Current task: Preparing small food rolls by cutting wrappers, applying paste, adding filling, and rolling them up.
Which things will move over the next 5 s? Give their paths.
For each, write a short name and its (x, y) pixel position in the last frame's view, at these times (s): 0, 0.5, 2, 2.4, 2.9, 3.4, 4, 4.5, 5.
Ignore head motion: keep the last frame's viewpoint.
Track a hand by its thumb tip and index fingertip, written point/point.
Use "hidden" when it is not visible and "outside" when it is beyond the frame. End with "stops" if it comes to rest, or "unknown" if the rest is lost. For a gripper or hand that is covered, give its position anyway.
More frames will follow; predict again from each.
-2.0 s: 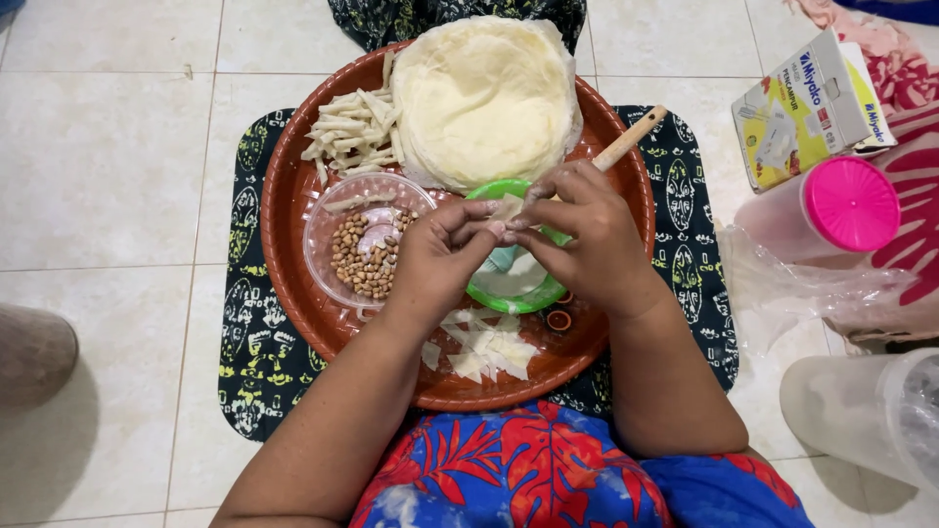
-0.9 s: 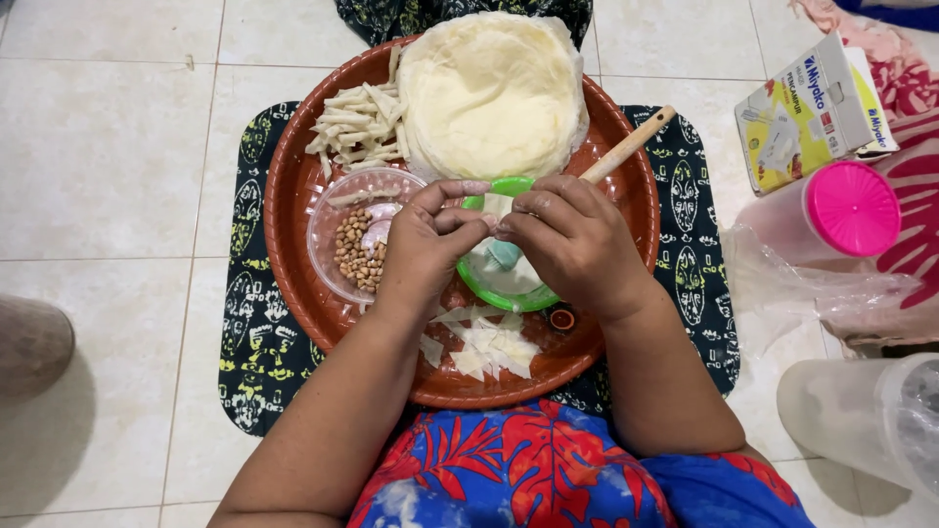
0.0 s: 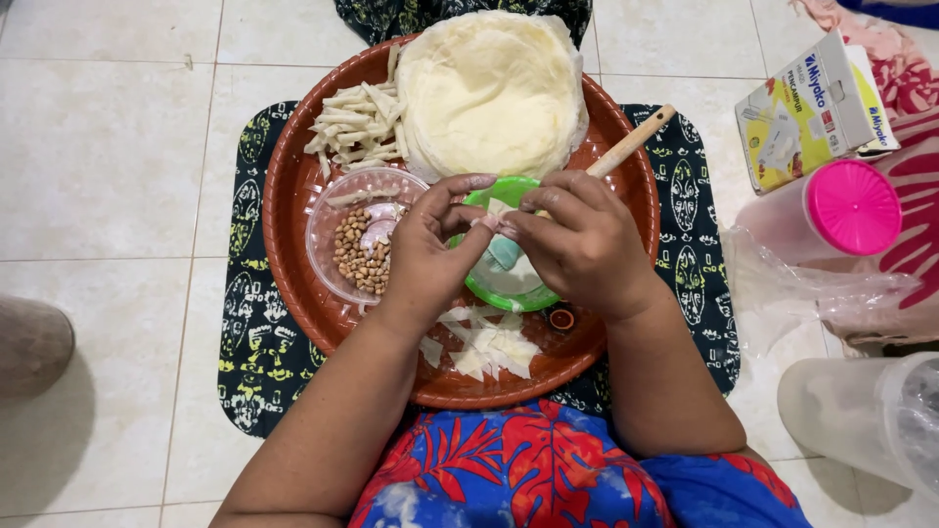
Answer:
small rolled wrapper piece: (496, 214) (503, 225) (482, 201) (494, 205) (506, 220) (508, 226) (502, 225) (499, 222) (500, 216)
wooden-handled teal silicone brush: (599, 167) (599, 167) (582, 184) (581, 177) (687, 189) (702, 182) (682, 185) (683, 186) (584, 177)
left hand: (489, 231)/(486, 181) (500, 239)/(497, 184) (483, 218)/(473, 205) (488, 222)/(477, 199) (497, 237)/(493, 196) (500, 244)/(501, 208) (497, 243)/(498, 207) (494, 239)/(494, 202) (499, 236)/(486, 184)
right hand: (508, 214)/(511, 220) (517, 225)/(520, 217) (633, 137)/(646, 97) (584, 167)/(587, 140) (728, 176)/(758, 145) (740, 170)/(774, 142) (714, 170)/(747, 145) (721, 171)/(751, 148) (605, 145)/(608, 116)

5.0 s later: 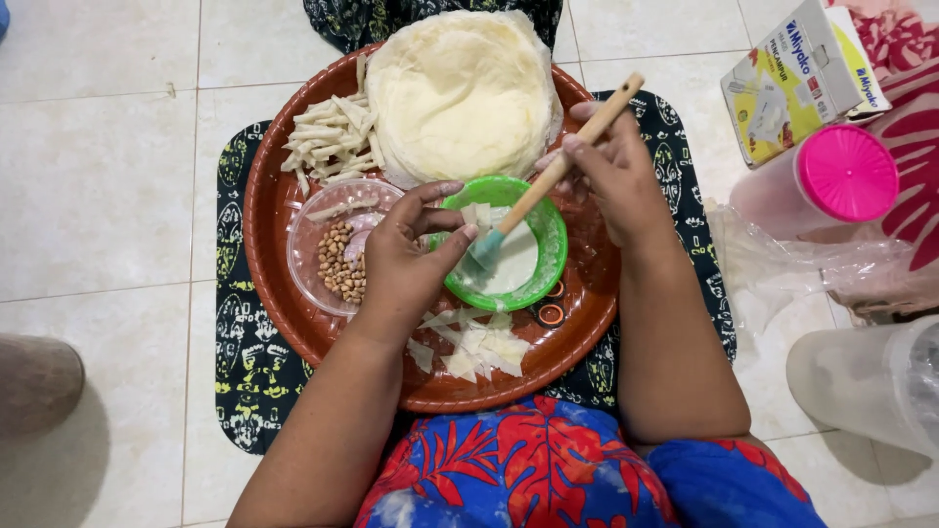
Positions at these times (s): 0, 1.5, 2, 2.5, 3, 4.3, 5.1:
small rolled wrapper piece: (472, 219) (475, 216) (476, 224) (475, 232) (483, 224) (319, 127) hidden
left hand: (473, 238)/(455, 188) (472, 234)/(449, 174) (495, 246)/(466, 192) (498, 246)/(467, 192) (492, 244)/(467, 182) (327, 137)/(319, 112) (407, 77)/(404, 59)
right hand: (571, 138)/(573, 108) (488, 222)/(490, 223) (484, 230)/(483, 230) (478, 249)/(483, 233) (488, 221)/(493, 218) (522, 186)/(530, 149) (556, 166)/(565, 136)

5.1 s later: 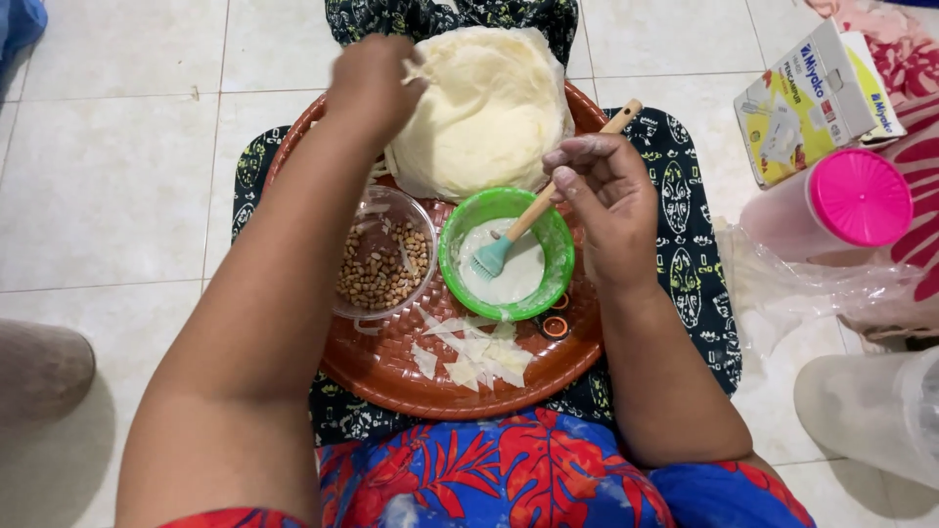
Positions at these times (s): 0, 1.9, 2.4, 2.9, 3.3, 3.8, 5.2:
thin round wrapper sheet: (477, 110) (550, 128) (515, 252) (521, 358) (500, 344) (487, 337) (481, 296)
left hand: (415, 84)/(413, 65) (523, 44)/(539, 29) (455, 314)/(447, 272) (419, 337)/(443, 336) (395, 338)/(409, 344) (399, 345)/(418, 349) (455, 353)/(446, 259)
right hand: (561, 177)/(570, 148) (563, 199)/(703, 77) (593, 275)/(599, 244) (608, 302)/(601, 288) (604, 286)/(598, 295) (576, 315)/(575, 265) (522, 313)/(546, 201)

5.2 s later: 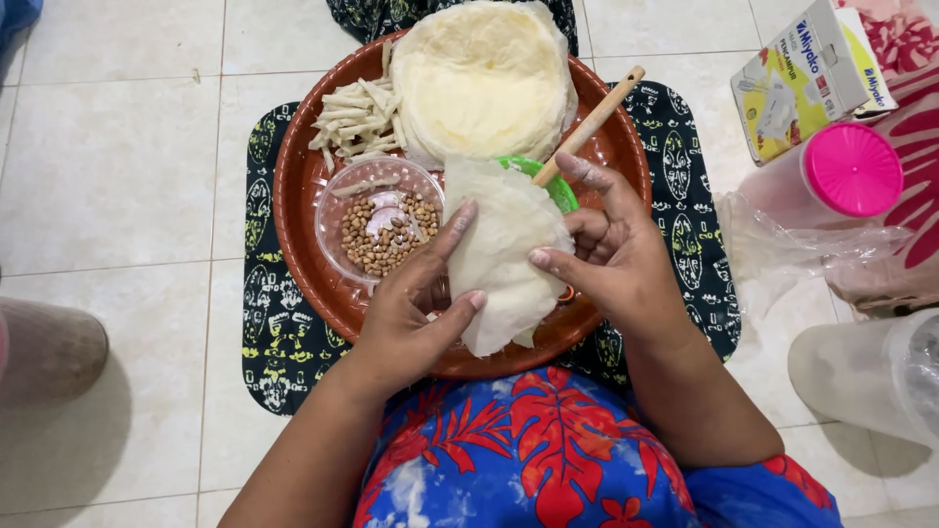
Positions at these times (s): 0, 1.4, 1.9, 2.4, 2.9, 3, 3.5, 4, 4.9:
thin round wrapper sheet: (502, 252) (489, 253) (499, 254) (519, 278) (521, 298) (522, 301) (521, 301) (538, 310) (410, 282)
green bowl of paste: (540, 179) (540, 179) (540, 179) (540, 179) (540, 179) (540, 179) (540, 179) (540, 179) (531, 223)
left hand: (477, 306)/(469, 217) (465, 297)/(394, 182) (463, 274)/(454, 250) (473, 307)/(477, 259) (441, 312)/(475, 292) (438, 318)/(470, 300) (430, 332)/(463, 307) (508, 354)/(530, 347) (412, 317)/(421, 283)
right hand: (541, 267)/(563, 161) (546, 273)/(543, 215) (552, 294)/(540, 218) (573, 284)/(568, 248) (597, 263)/(587, 252) (605, 266)/(592, 259) (627, 265)/(589, 273) (557, 319)/(542, 285) (598, 217)/(609, 186)

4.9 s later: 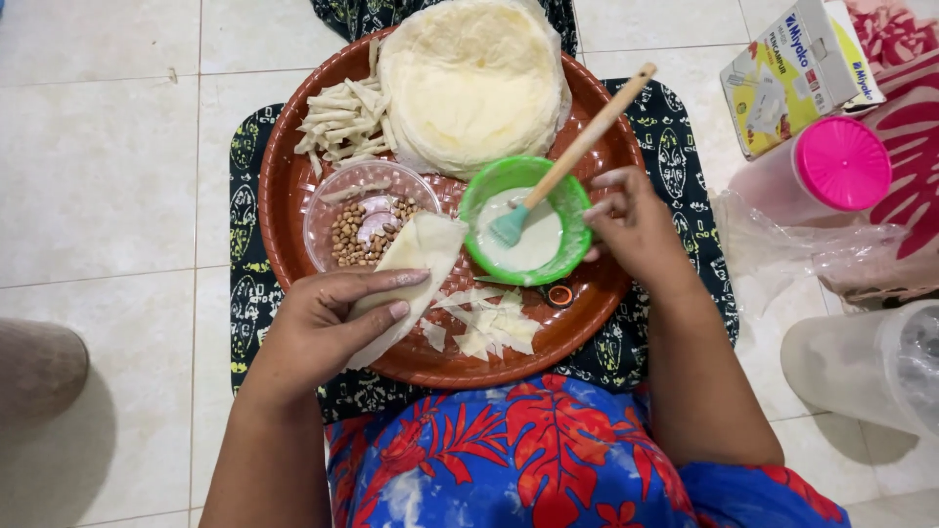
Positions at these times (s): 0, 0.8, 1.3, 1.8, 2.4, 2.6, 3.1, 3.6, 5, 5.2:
thin round wrapper sheet: (403, 283) (439, 281) (447, 283) (437, 283) (459, 296) (458, 296) (464, 303) (472, 314) (454, 309) (467, 304)
green bowl of paste: (525, 220) (562, 181) stops
small black and orange scissors: (540, 287) (522, 285) (523, 290) (570, 302) (547, 313) (548, 312) (552, 314) (552, 317) (519, 278) (535, 288)
left hand: (406, 319)/(415, 284) (424, 303)/(444, 273) (426, 308)/(451, 264) (411, 310)/(440, 267) (426, 322)/(463, 283) (425, 320)/(462, 281) (428, 333)/(467, 298) (432, 340)/(476, 306) (440, 333)/(458, 211) (460, 337)/(465, 212)
right hand: (592, 213)/(603, 181) (556, 292)/(544, 283) (563, 302)/(541, 276) (581, 350)/(564, 287) (564, 365)/(547, 301) (570, 354)/(554, 304) (568, 361)/(549, 310) (566, 370)/(542, 315) (551, 300)/(545, 296) (544, 261)/(541, 205)

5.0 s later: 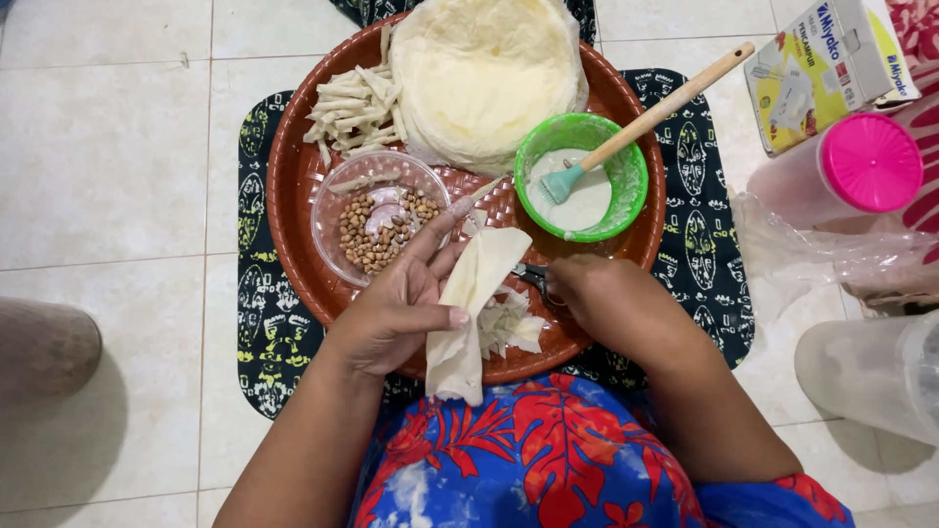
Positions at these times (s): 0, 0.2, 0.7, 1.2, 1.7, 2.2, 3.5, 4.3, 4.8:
thin round wrapper sheet: (467, 305) (480, 300) (530, 262) (519, 288) (527, 269) (515, 224) (528, 296) (513, 260) (481, 258)
small black and orange scissors: (534, 276) (554, 286) (554, 286) (554, 286) (554, 286) (554, 286) (554, 286) (554, 286) hidden
left hand: (452, 328)/(472, 206) (472, 334)/(479, 207) (517, 344)/(507, 222) (442, 287)/(474, 281) (476, 306)/(483, 241) (407, 298)/(473, 234) (458, 293)/(493, 287) (492, 298)/(504, 261) (490, 310)/(498, 270)
right hand: (564, 298)/(558, 294) (559, 258)/(557, 201) (567, 248)/(587, 177) (609, 261)/(601, 181) (579, 249)/(589, 241) (602, 218)/(601, 218) (559, 257)/(562, 255) (603, 230)/(568, 160) (523, 282)/(531, 174)

